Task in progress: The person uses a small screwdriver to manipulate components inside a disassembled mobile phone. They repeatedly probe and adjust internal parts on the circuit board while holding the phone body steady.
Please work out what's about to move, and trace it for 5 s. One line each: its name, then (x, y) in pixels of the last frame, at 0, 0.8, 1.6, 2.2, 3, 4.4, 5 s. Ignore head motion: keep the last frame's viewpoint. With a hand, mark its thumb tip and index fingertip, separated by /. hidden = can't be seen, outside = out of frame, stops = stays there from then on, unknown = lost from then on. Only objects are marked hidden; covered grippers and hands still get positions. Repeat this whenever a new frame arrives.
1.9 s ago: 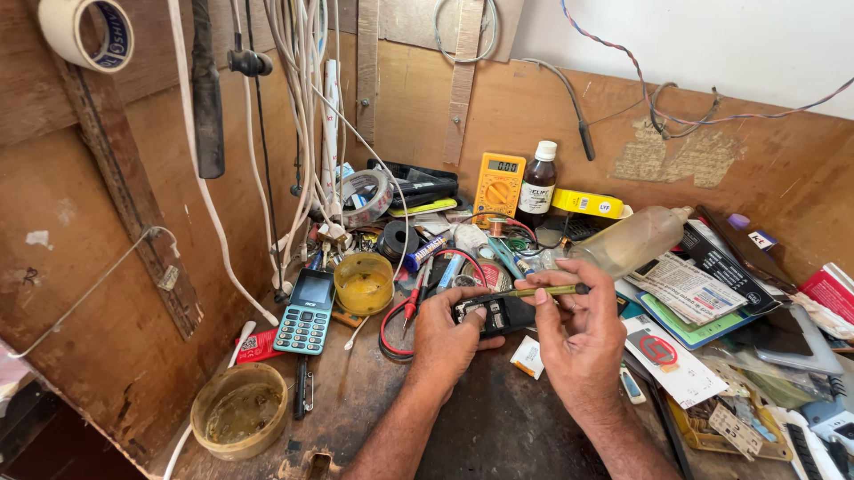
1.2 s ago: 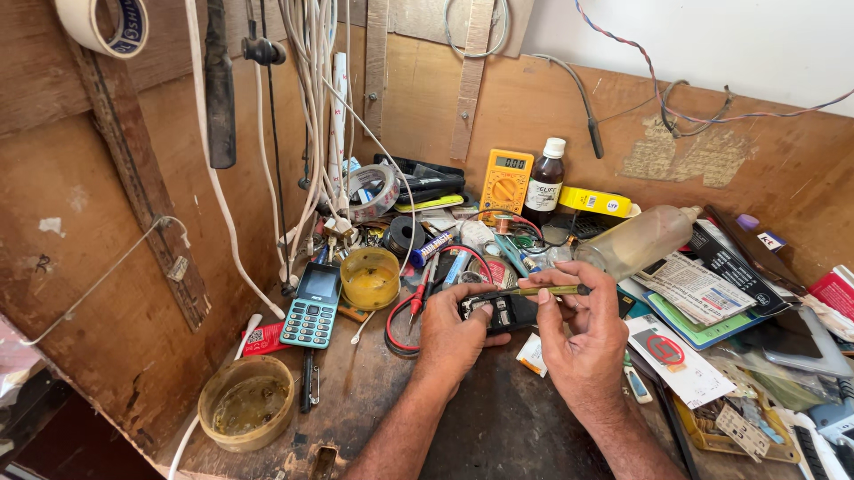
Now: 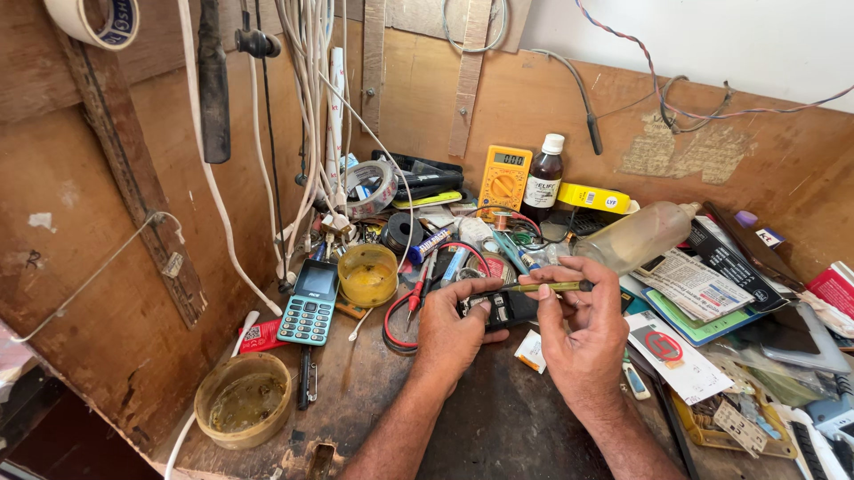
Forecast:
right hand: (544, 289)/(565, 259) (544, 290)/(565, 261) (544, 288)/(564, 261) (548, 287)/(569, 260) (542, 289)/(561, 263) (521, 273)/(548, 254) (517, 277)/(542, 257)

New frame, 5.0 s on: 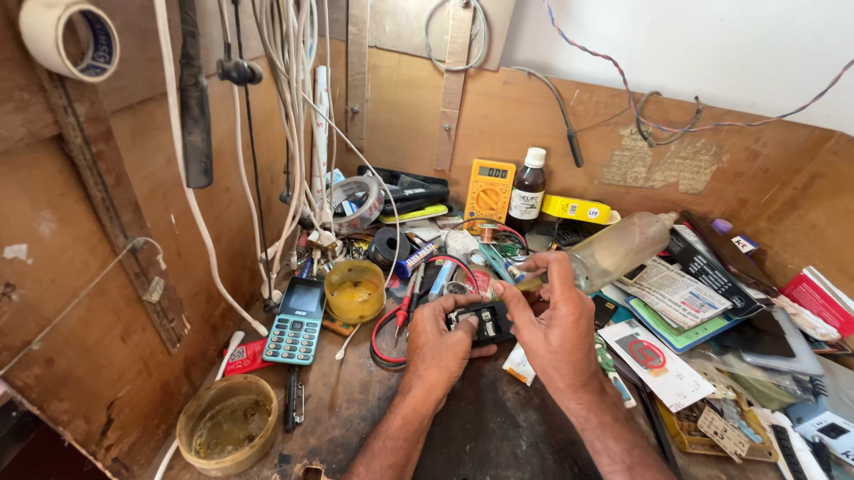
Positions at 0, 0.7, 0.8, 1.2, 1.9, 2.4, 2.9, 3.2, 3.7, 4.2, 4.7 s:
black mobile phone with open back: (488, 323) (488, 323) (487, 321) (486, 322) (485, 321) (486, 323) (485, 301) (490, 283) (461, 292) stops
small yellow screwdriver with black cap: (526, 284) (525, 286) (522, 284) (522, 283) (526, 287) (525, 288) (618, 271) (574, 311) (533, 312) (528, 318) (532, 306)
left hand: (476, 315)/(486, 304) (476, 316)/(486, 301) (474, 315)/(484, 300) (474, 314)/(485, 301) (474, 314)/(481, 300) (475, 317)/(485, 301) (480, 306)/(468, 284) (477, 291)/(474, 281) (471, 296)/(457, 273) (473, 299)/(457, 281) (476, 298)/(460, 280)
right hand: (504, 290)/(527, 270) (499, 289)/(527, 266) (499, 291)/(521, 262) (498, 291)/(519, 261) (504, 294)/(526, 272) (501, 288)/(527, 275) (604, 265)/(614, 248) (553, 313)/(564, 304) (517, 319)/(523, 306) (509, 335)/(516, 323) (518, 312)/(530, 309)

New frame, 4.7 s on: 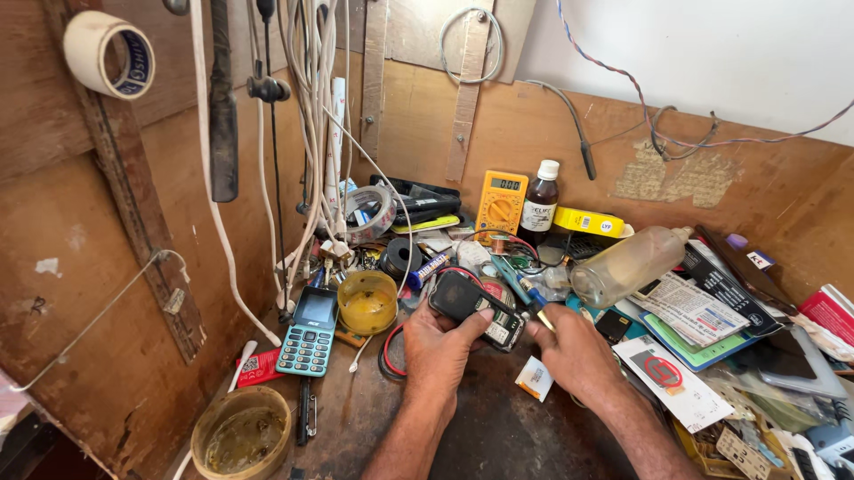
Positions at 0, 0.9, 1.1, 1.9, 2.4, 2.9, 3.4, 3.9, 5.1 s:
black mobile phone with open back: (476, 309) (505, 320) (509, 329) (503, 333) (505, 334) (503, 334) (500, 329) stops
small yellow screwdriver with black cap: (544, 320) (576, 295) (565, 300) (541, 309) (549, 311) (544, 310) (607, 290) (580, 297) (553, 309)
left hand: (489, 313)/(473, 293) (500, 317)/(494, 301) (506, 329)/(500, 315) (504, 330)/(501, 317) (503, 331)/(502, 317) (503, 330)/(503, 316) (498, 328)/(497, 309) stops
right hand: (531, 326)/(542, 323) (552, 294)/(545, 298) (537, 296)/(540, 300) (514, 312)/(518, 309) (523, 314)/(517, 314) (518, 313)/(518, 310) (595, 281)/(577, 271) (580, 294)/(604, 268) (558, 310)/(574, 283)

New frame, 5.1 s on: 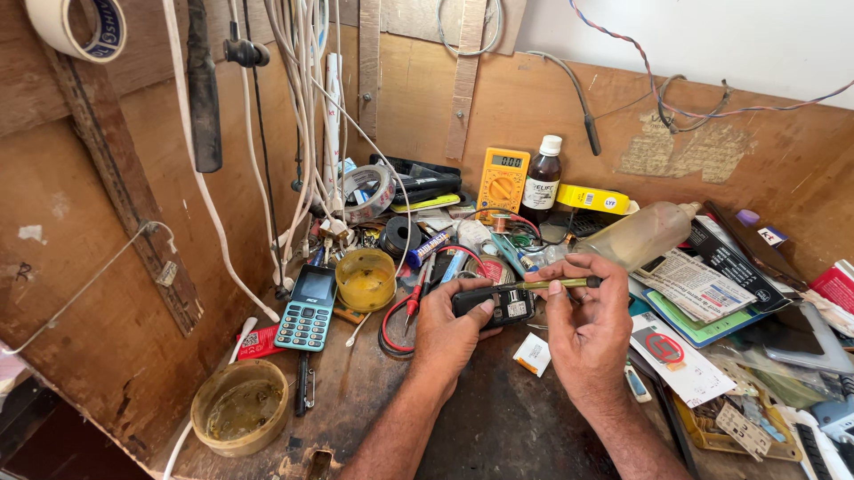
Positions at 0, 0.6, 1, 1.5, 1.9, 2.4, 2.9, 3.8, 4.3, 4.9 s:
left hand: (491, 303)/(491, 287) (491, 303)/(491, 286) (491, 303)/(491, 287) (491, 303)/(491, 287) (492, 302)/(492, 286) (492, 302)/(492, 286) (491, 303)/(492, 282) (494, 289)/(500, 291) (494, 288)/(495, 296) (493, 289)/(498, 303)
right hand: (555, 285)/(571, 257) (552, 286)/(568, 258) (550, 284)/(565, 259) (546, 281)/(566, 260) (544, 278)/(565, 259) (541, 279)/(560, 271) (553, 278)/(573, 264) (569, 268)/(576, 268) (573, 268)/(580, 265) (517, 288)/(519, 285)

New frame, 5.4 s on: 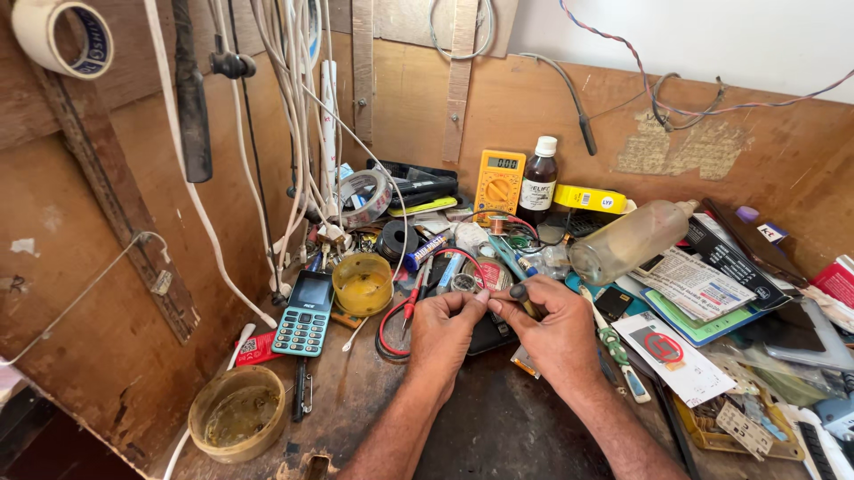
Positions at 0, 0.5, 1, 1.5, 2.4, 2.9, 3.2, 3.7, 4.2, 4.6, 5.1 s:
black mobile phone with open back: (488, 329) (495, 313) (472, 286) (475, 290) (492, 307) stops
small yellow screwdriver with black cap: (530, 305) (567, 295) (543, 311) (541, 311) (538, 290) (530, 293) (531, 293) (574, 271) (558, 278) (539, 285) (533, 289)
left hand: (483, 293)/(491, 313) (492, 314)/(480, 273) (466, 284)/(463, 268) (477, 293)/(471, 268) (498, 314)/(499, 291) (499, 315)/(500, 292) (500, 315)/(499, 293) (497, 314)/(497, 286) (488, 306)/(490, 283) stops
right hand: (493, 306)/(502, 297) (531, 290)/(536, 287) (523, 320)/(537, 318) (516, 329)/(526, 319) (511, 286)/(518, 288) (503, 290)/(521, 295) (502, 291)/(525, 297) (552, 266)/(541, 257) (551, 279)/(571, 245) (535, 288)/(553, 256) (529, 293)/(544, 264)

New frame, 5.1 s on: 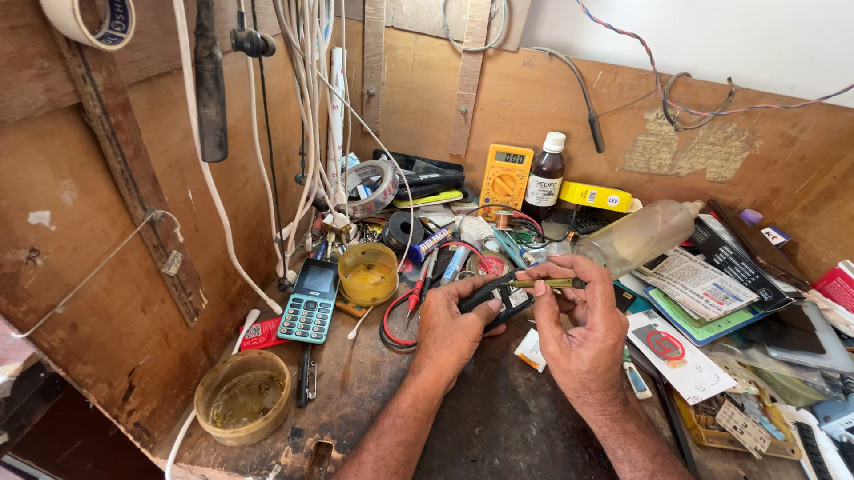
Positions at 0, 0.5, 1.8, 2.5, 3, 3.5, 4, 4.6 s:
small yellow screwdriver with black cap: (544, 283) (544, 284) (538, 273) (518, 273) (524, 270) (519, 275) (522, 274) (530, 268)
right hand: (539, 286)/(557, 258) (539, 286)/(555, 259) (526, 271)/(555, 267) (521, 267)/(544, 262) (519, 275)/(534, 257) (525, 275)/(544, 269) (522, 273)/(549, 272) (521, 273)/(539, 270)

